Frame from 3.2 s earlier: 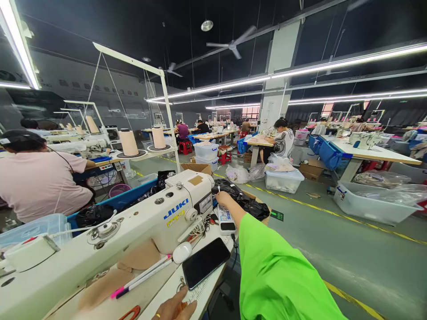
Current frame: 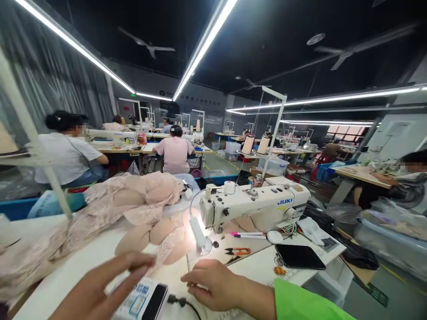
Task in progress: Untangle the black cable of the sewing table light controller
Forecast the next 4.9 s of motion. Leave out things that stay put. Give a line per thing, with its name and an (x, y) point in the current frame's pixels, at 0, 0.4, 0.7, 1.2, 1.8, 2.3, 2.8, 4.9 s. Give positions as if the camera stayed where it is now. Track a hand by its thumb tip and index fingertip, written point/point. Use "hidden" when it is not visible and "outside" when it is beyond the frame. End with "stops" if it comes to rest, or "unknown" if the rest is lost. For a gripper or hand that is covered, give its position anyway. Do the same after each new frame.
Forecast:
black cable with white charger plug: hidden hidden (190, 181) (110, 205) outside outside outside hidden

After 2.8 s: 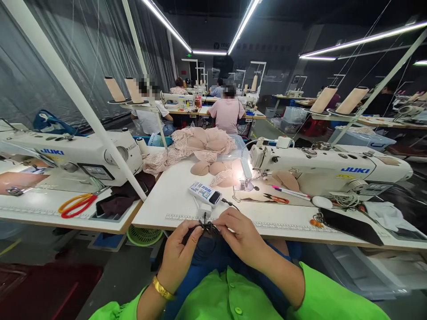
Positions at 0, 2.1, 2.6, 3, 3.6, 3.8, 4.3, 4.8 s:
black cable with white charger plug: (206, 234) (179, 230) (187, 224) (183, 208) (181, 212) (182, 218) (184, 218) (191, 207)
left hand: (198, 229)/(200, 228) (160, 203)/(164, 210) (128, 205)/(127, 216) unknown
right hand: (220, 226)/(213, 228) (193, 230)/(192, 228) (199, 223)/(200, 220) (195, 210)/(199, 203) (196, 211)/(200, 208) (198, 213)/(201, 211) (193, 216)/(200, 210) (202, 205)/(209, 202)

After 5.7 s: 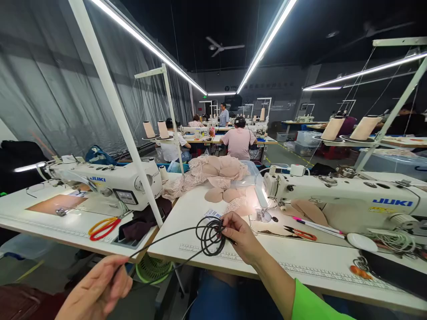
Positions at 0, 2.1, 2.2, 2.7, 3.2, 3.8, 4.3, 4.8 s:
black cable with white charger plug: (211, 236) (207, 231) (205, 233) (199, 243) (194, 234) (201, 236) (199, 240) (199, 240)
right hand: (220, 232)/(224, 227) (221, 225)/(221, 221) (219, 227)/(219, 222) (209, 245)/(210, 228) (201, 248)/(207, 242) (209, 245)/(215, 240) (206, 249)/(212, 243) (207, 249)/(213, 243)

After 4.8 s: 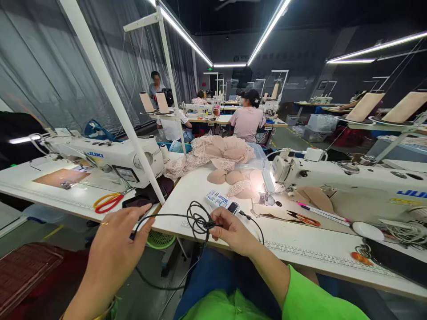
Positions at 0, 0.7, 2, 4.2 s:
black cable with white charger plug: (199, 221) (205, 217) (207, 217) (202, 245)
right hand: (208, 231)/(214, 225) (220, 221)/(222, 219) (222, 221)/(226, 222) (215, 227)/(214, 225)

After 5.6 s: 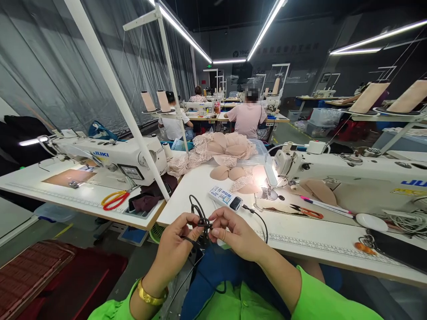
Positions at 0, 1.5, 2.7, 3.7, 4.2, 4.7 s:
black cable with white charger plug: (202, 227) (209, 216) (211, 256) (198, 241) (189, 245) (203, 259)
left hand: (201, 225)/(199, 224) (207, 230)/(203, 229) (163, 315)/(204, 237) (197, 239)/(195, 249) (183, 240)/(182, 247) (204, 258)/(208, 246)
right hand: (211, 230)/(210, 222) (214, 220)/(215, 223) (222, 223)/(214, 223) (224, 233)/(217, 220) (333, 201)/(329, 198) unknown

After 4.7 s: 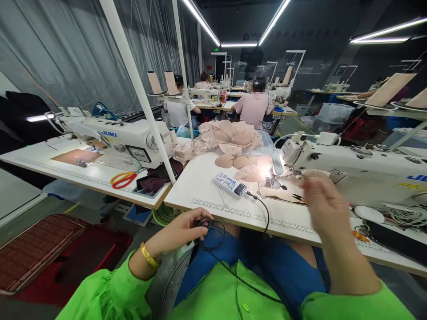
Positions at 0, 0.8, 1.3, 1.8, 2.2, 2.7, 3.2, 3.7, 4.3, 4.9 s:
black cable with white charger plug: (209, 233) (219, 221) (222, 224) (225, 230) (221, 224) (225, 231) (227, 223) (216, 206) (228, 213) (234, 229)
left hand: (211, 231)/(214, 222) (213, 203)/(216, 209) (213, 206)/(223, 216) (224, 208)/(228, 230) (218, 213)/(216, 228) (230, 217)/(223, 234) (226, 214)/(224, 217) (211, 200)/(206, 201) (226, 213)/(228, 207) (228, 231)/(231, 228)

